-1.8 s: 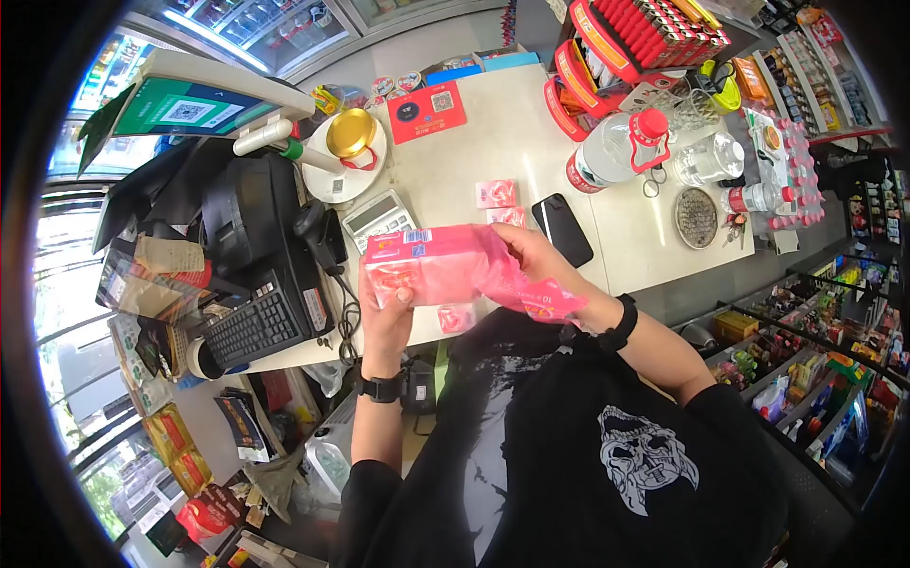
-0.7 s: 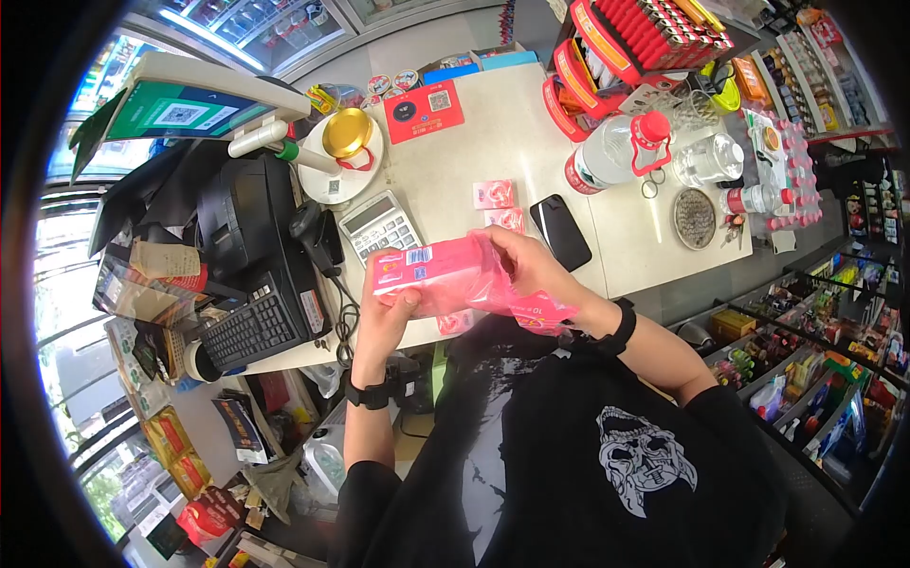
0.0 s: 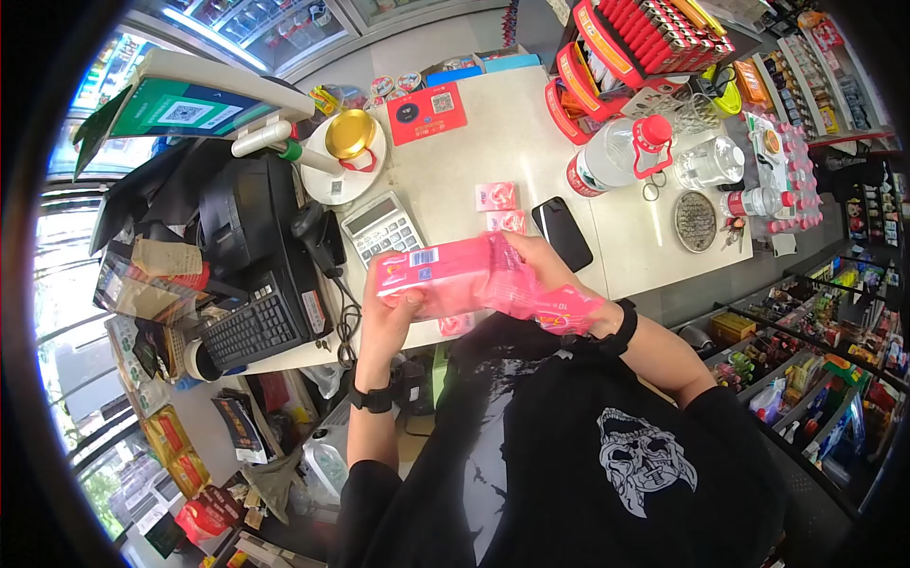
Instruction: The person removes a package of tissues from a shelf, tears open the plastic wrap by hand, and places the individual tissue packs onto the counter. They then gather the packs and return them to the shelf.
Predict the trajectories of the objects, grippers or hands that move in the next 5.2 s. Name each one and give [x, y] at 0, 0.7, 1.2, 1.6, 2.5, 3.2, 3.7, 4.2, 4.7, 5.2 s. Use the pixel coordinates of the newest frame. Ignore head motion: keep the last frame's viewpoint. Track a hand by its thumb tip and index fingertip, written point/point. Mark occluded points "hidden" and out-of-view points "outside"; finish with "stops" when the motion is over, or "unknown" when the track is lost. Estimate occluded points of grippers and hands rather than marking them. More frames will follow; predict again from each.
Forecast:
pink plastic tissue wrapper: [472, 278] [424, 306] [410, 298] [433, 294] [454, 292] [465, 283] [474, 295] [466, 300] [473, 296] [475, 293]
pair of pink tissue packs: hidden [494, 243] [446, 234] stops
left hand: [415, 294]/[401, 256] [325, 300]/[350, 276] [313, 298]/[332, 267] [321, 282]/[344, 257] [367, 273]/[369, 295] [397, 299]/[372, 295] [415, 331]/[389, 324] [406, 323]/[387, 321] [412, 313]/[402, 295] [405, 306]/[404, 306]
right hand: [480, 288]/[473, 256] [502, 244]/[513, 218] [453, 244]/[448, 220] [474, 287]/[457, 283] [457, 298]/[433, 263] [475, 304]/[449, 244] [468, 310]/[445, 272] [457, 315]/[435, 274] [467, 312]/[442, 271] [462, 303]/[446, 269]

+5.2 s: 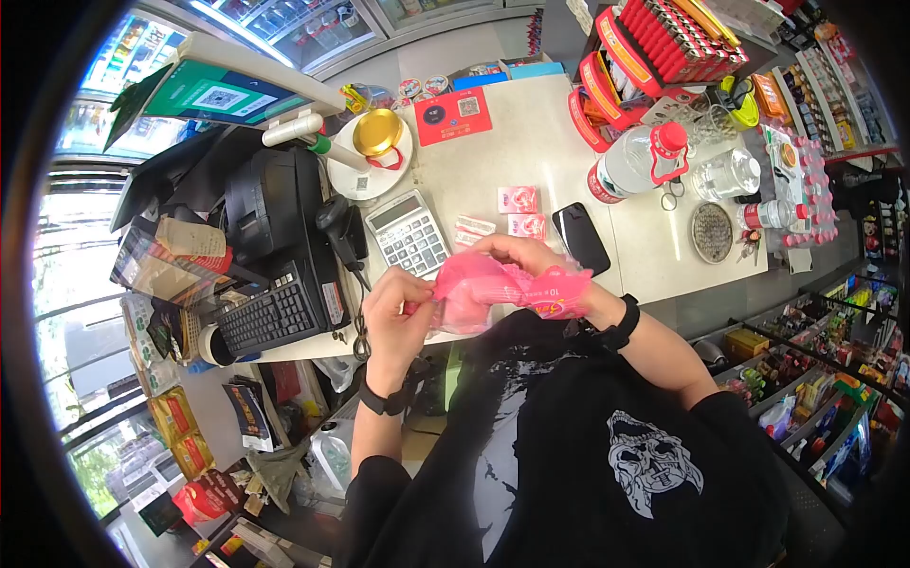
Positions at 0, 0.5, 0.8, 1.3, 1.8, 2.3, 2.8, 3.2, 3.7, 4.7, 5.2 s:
pink plastic tissue wrapper: [495, 287] [409, 250] [338, 281] [324, 448] [438, 475] [415, 420] [377, 359] [393, 364] [391, 350] stops
pink tissue pack: [541, 267] [541, 267] [541, 267] [541, 267] [541, 267] [541, 267] [541, 267] [541, 267] [541, 267] [541, 267] [517, 284]
pair of pink tissue packs: hidden [538, 204] [512, 213] [496, 235] stops
left hand: [426, 296]/[426, 296] [349, 299]/[335, 297] [322, 342]/[314, 327] [375, 464]/[343, 462] [456, 467]/[426, 452] [436, 408]/[421, 399] [388, 353]/[387, 354] [405, 373]/[408, 376] [416, 376]/[416, 375] [463, 322]/[445, 297] [472, 303]/[455, 270]
right hand: [482, 295]/[468, 262] [555, 196]/[552, 188] [506, 232]/[522, 207] [490, 229]/[506, 199] [473, 486]/[447, 470] [433, 420]/[406, 409] [389, 361]/[364, 355] [404, 355]/[389, 349] [394, 390]/[380, 379] [559, 292]/[548, 273] [530, 303]/[516, 281]

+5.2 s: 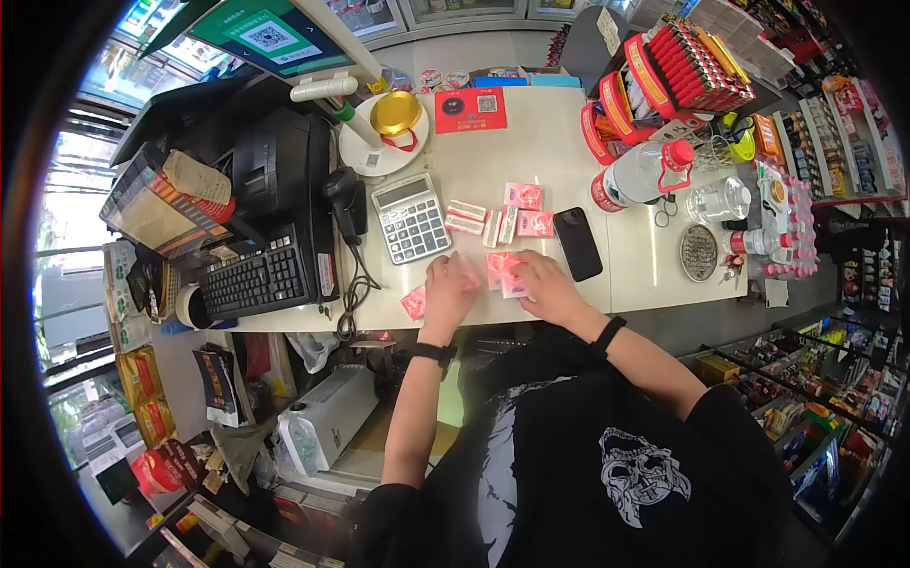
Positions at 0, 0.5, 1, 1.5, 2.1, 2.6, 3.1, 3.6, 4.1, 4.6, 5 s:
pink tissue pack: [535, 223] [535, 223] [536, 250] [519, 292] [415, 425] [391, 512] [372, 544] [309, 563] outside hidden hidden
pink tissue pack: [466, 273] [499, 269] [496, 272] [488, 299] [411, 462] [406, 540] [401, 560] outside [284, 550] stops
pink tissue pack: [496, 270] [506, 274] [503, 275] [495, 301] [414, 448] [400, 530] [390, 556] [331, 565] [278, 553] [283, 555] [291, 559]
pink tissue pack: [515, 275] [512, 270] [511, 271] [504, 297] [413, 437] [395, 522] [380, 550] [318, 566] outside hidden hidden
left hand: [469, 290]/[456, 254] [506, 292]/[501, 253] [510, 270]/[495, 261] [494, 292]/[489, 274] [395, 476]/[391, 425] [403, 553]/[382, 520] outside/[370, 549] outside [265, 556]/[279, 560] [266, 552]/[287, 564] [271, 557]/outside
right hand: [527, 295]/[516, 270] [547, 252]/[547, 229] [541, 257]/[546, 249] [528, 294]/[519, 287] [424, 450]/[390, 419] [399, 522]/[355, 524] [375, 559]/[354, 552] [317, 567]/[302, 565] outside outside outside

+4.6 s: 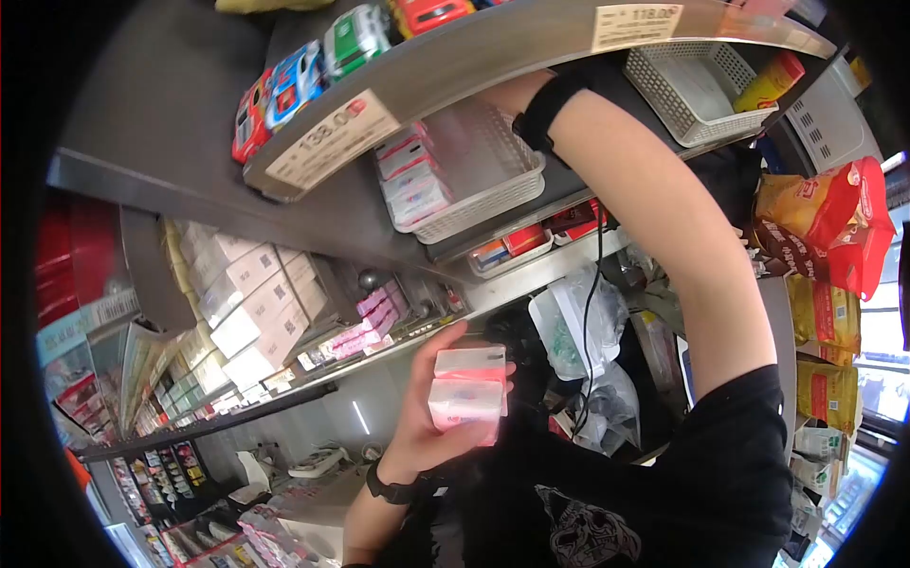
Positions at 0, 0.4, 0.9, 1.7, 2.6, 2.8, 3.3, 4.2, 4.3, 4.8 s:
pink tissue pack: [465, 405] [439, 419] [454, 405] [476, 252] hidden hidden hidden hidden hidden hidden
pink tissue pack: [469, 366] [438, 381] [447, 366] [440, 268] hidden hidden hidden hidden hidden hidden
left hand: [487, 424]/[458, 321] [462, 442]/[426, 343] [485, 428]/[436, 336] [509, 433]/[370, 333] [479, 456]/[478, 420] [479, 456]/[478, 420] [464, 450]/[461, 412] unknown
right hand: [432, 78]/[421, 38] [428, 82]/[419, 42] [438, 89]/[429, 47] [513, 306]/[453, 219] [442, 124]/[432, 98] [441, 124]/[432, 109] [429, 131]/[424, 94] [432, 128]/[413, 95] [433, 127]/[415, 97] [439, 120]/[427, 84]

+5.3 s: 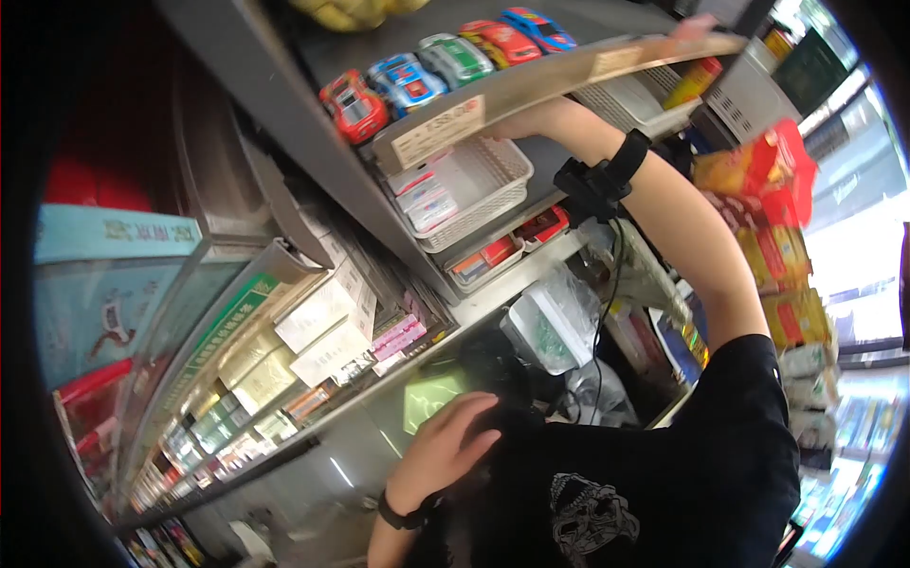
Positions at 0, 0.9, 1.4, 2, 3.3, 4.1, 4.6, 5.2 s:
pair of pink tissue packs: hidden outside outside outside outside outside outside [461, 546]
left hand: [497, 436]/[492, 400] [485, 553]/[507, 542] [481, 561]/[501, 556] outside outside outside outside/[525, 564] [406, 565]/[450, 536]
right hand: [468, 135]/[457, 112] outside outside outside outside outside outside outside

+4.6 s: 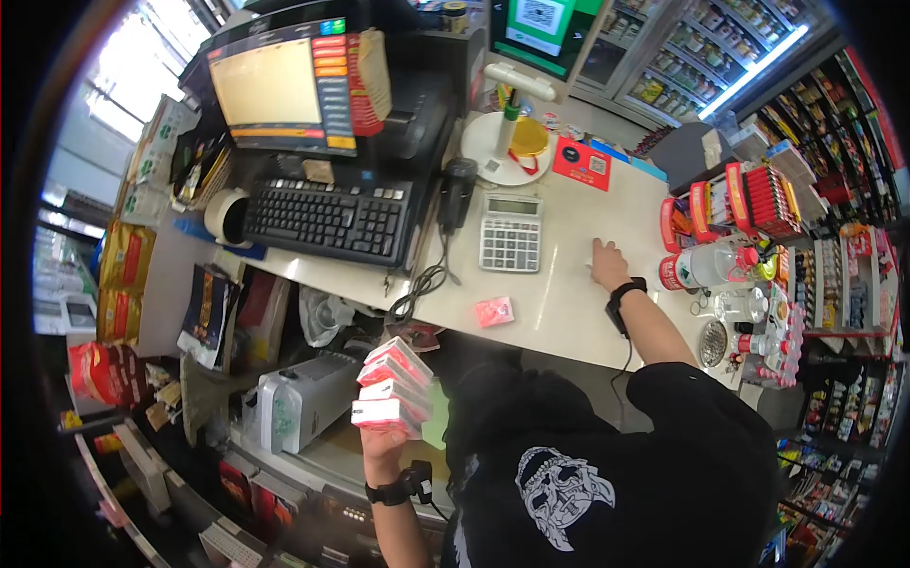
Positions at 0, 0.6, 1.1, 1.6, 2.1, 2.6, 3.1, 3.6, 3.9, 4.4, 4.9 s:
pink tissue pack: [600, 258] [225, 562] [173, 555] hidden hidden hidden hidden hidden hidden hidden hidden
pair of pink tissue packs: [387, 406] outside outside [231, 547] [247, 564] [222, 550] [232, 557] [240, 560] [226, 564] [256, 547] [235, 555]
pair of pink tissue packs: [397, 366] [295, 556] [243, 556] [233, 541] [245, 556] [229, 544] [226, 566] stops
left hand: [400, 437]/[386, 377] outside/[314, 550] outside/[249, 553] [235, 541]/[236, 535] [250, 550]/[245, 548] [232, 534]/[226, 535] [238, 534]/[236, 542] [242, 536]/[251, 547] [239, 529]/[249, 545] [264, 526]/[267, 537] [252, 527]/[263, 554]
right hand: [589, 276]/[598, 245] [261, 538]/[228, 524] [181, 540]/[181, 549] [230, 562]/outside [218, 564]/[218, 566] [224, 533]/[232, 546] [226, 556]/outside [218, 560]/outside [221, 546]/[225, 562] [208, 559]/outside [236, 544]/[244, 558]

